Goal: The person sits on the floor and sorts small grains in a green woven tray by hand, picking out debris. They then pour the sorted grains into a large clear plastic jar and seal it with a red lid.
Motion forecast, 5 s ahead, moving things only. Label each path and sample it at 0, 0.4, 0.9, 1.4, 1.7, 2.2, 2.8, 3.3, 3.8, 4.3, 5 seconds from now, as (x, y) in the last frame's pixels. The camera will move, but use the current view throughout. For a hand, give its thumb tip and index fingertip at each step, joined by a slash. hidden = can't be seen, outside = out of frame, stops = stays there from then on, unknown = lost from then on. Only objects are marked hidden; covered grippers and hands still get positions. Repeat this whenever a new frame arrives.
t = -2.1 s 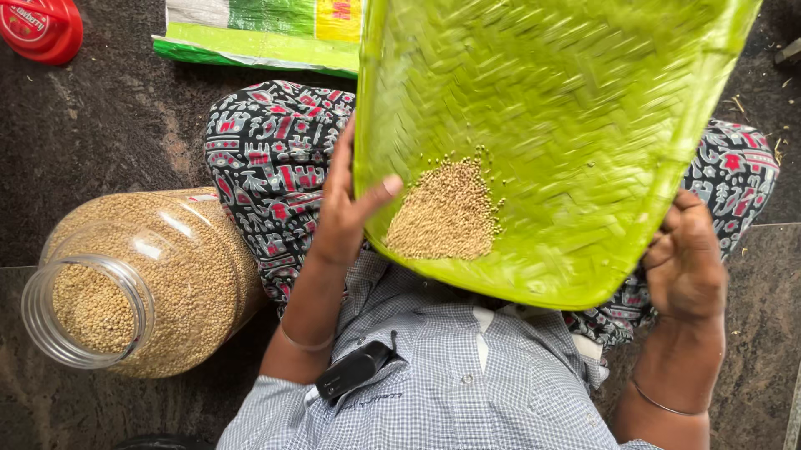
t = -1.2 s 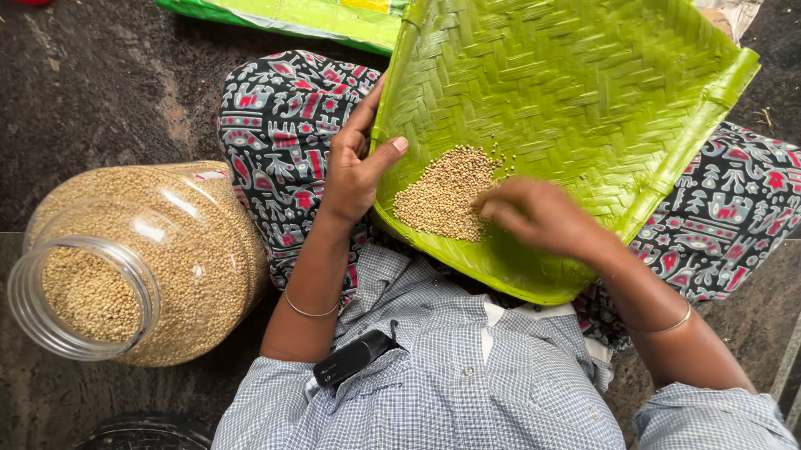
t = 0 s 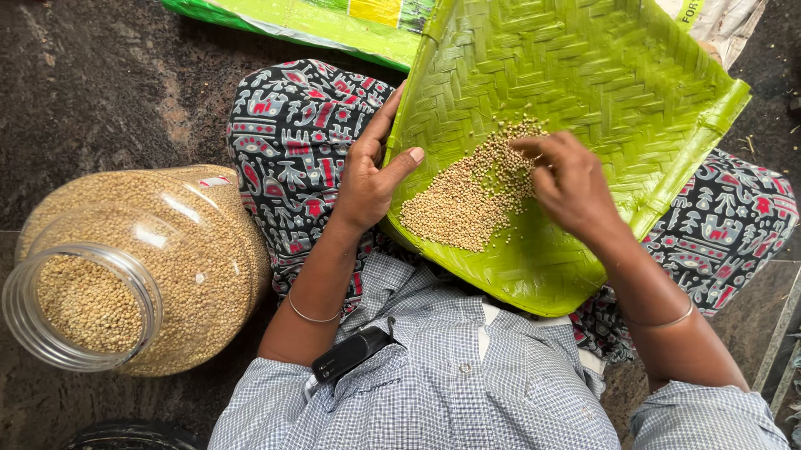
green woven tray: (557, 138) (558, 131) (558, 122) (554, 121) (550, 121) (550, 125) (580, 81) outside outside outside (539, 50)
small pile of beige grains: (469, 194) (470, 196) (476, 183) (469, 186) (476, 169) (487, 174) (496, 143) (594, 28) outside (499, 42) (502, 79)
left hand: (419, 153)/(405, 85) (421, 153)/(407, 86) (416, 150)/(400, 82) (414, 149)/(398, 82) (414, 146)/(398, 81) (410, 151)/(400, 85) (376, 160)/(343, 90) (338, 39)/outside outside (344, 8)/outside (357, 67)/(345, 32)
right hand: (539, 169)/(509, 146) (489, 180)/(460, 152) (550, 174)/(524, 170) (541, 157)/(510, 138) (466, 226)/(431, 197) (616, 147)/(597, 121) (680, 210)/(653, 168) (769, 159)/(713, 91) outside (680, 81)/(637, 71) (665, 153)/(616, 120)

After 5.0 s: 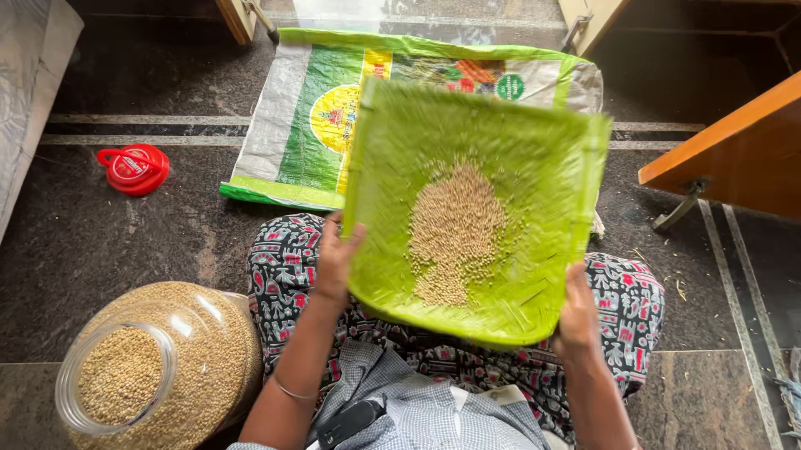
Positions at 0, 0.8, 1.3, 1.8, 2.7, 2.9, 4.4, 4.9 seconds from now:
green woven tray: (473, 210) (514, 239) (495, 241) (481, 240) (481, 215) (485, 208) (468, 245) (460, 252)
small pile of beige grains: (454, 229) (468, 328) (476, 333) (467, 324) (499, 308) (504, 305) (466, 317) (454, 312)
left hand: (359, 227)/(354, 210) (397, 280)/(390, 251) (380, 273)/(381, 247) (374, 270)/(366, 237) (376, 247)/(378, 221) (385, 247)/(379, 218) (361, 281)/(358, 253) (335, 262)/(349, 240)
right hand: (581, 267)/(550, 252) (669, 282)/(599, 254) (648, 286)/(589, 259) (629, 305)/(580, 271) (667, 305)/(600, 257) (673, 305)/(608, 258) (618, 319)/(576, 271) (640, 328)/(571, 278)

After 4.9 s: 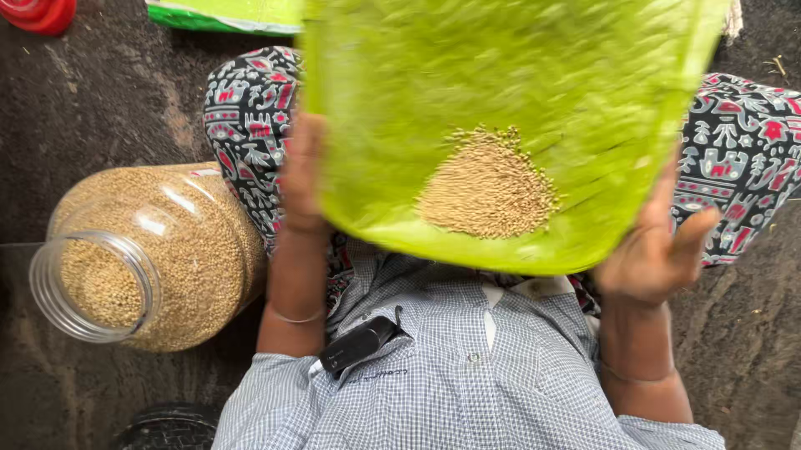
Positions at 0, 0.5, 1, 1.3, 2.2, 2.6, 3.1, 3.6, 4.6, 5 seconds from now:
green woven tray: (501, 94) (510, 98) (499, 102) (579, 96) (512, 121) (521, 115) (522, 123) stops
small pile of beige grains: (486, 188) (508, 182) (490, 186) (486, 184) (429, 192) (432, 182) (448, 185) (449, 185) (448, 183) (461, 172)
left hand: (308, 122)/(327, 80) (332, 132)/(317, 81) (327, 138)/(301, 81) (431, 181)/(382, 112) (363, 130)/(348, 51) (375, 126)/(362, 50) (383, 142)/(371, 59) stops
right hand: (772, 211)/(668, 127) (783, 228)/(684, 136) (762, 249)/(673, 148) outside/(737, 129) (660, 226)/(657, 206) (484, 244)/(458, 233) (500, 217)/(475, 214) (485, 204)/(459, 195) (470, 134)/(453, 113) (495, 195)/(487, 188)

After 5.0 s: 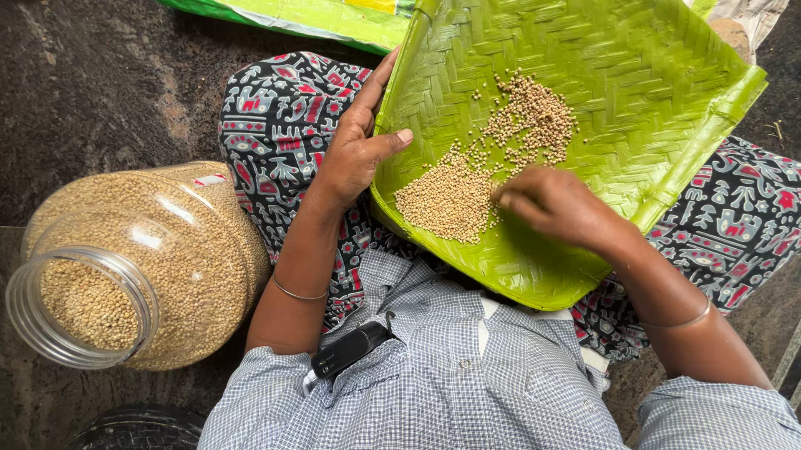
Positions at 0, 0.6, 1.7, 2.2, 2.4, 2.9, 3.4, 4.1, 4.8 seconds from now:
green woven tray: (553, 129) (549, 119) outside outside outside outside outside outside outside
rounded grey-brown stone: (728, 39) (728, 39) (722, 35) outside outside outside outside outside outside
small pile of beige grains: (473, 172) (481, 167) (494, 33) (482, 42) (479, 46) (480, 43) (485, 37) stops
left hand: (408, 141)/(400, 52) (406, 134)/(401, 54) (420, 7)/outside (416, 5)/outside (420, 10)/outside (418, 10)/outside (418, 9)/outside (417, 5)/outside (419, 4)/outside
right hand: (506, 197)/(496, 190) (645, 117)/(633, 107) (697, 17)/(723, 5) outside (515, 3)/outside (514, 5)/outside outside outside outside

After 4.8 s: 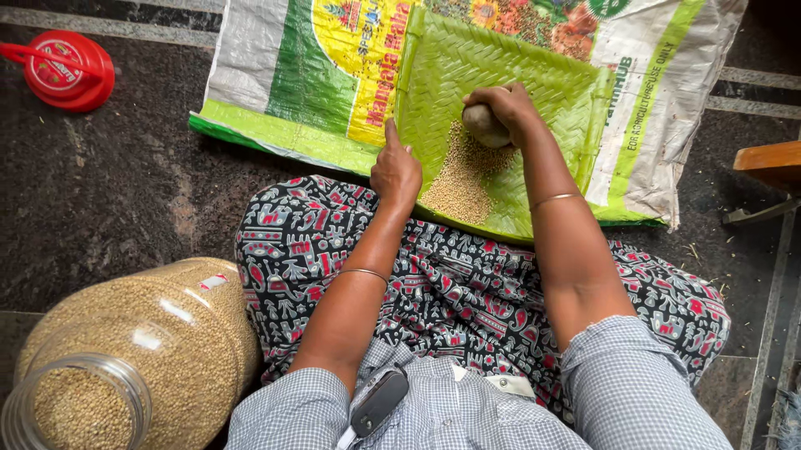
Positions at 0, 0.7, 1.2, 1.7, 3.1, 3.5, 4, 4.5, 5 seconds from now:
rounded grey-brown stone: (486, 122) (480, 124) (491, 174) (516, 121) (478, 171) (507, 126) (508, 119) (450, 153) (513, 125)
right hand: (470, 101)/(501, 92) (462, 139)/(487, 92) (480, 199)/(489, 147) (498, 125)/(528, 93) (467, 198)/(471, 149) (490, 144)/(512, 93) (493, 129)/(522, 84) (431, 174)/(457, 126) (498, 147)/(519, 94)

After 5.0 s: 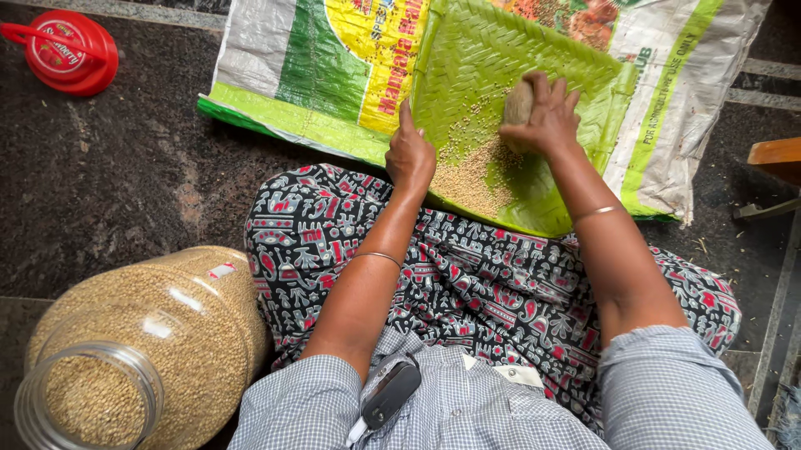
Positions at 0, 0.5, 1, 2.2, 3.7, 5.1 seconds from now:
rounded grey-brown stone: (521, 112) (477, 184) (495, 115) (492, 171) (505, 201) (444, 168)
small pile of beige grains: (476, 169) (460, 158) (472, 170) (464, 164) (470, 170) (501, 161)
left hand: (418, 134)/(400, 100) (420, 138)/(401, 98) (421, 135)/(401, 99) (421, 133)/(401, 97) (419, 128)/(403, 100) (414, 116)/(405, 101)
right hand: (505, 135)/(527, 81) (470, 214)/(461, 170) (480, 138)/(491, 82) (487, 197)/(487, 142) (501, 225)/(476, 209) (434, 190)/(426, 169)

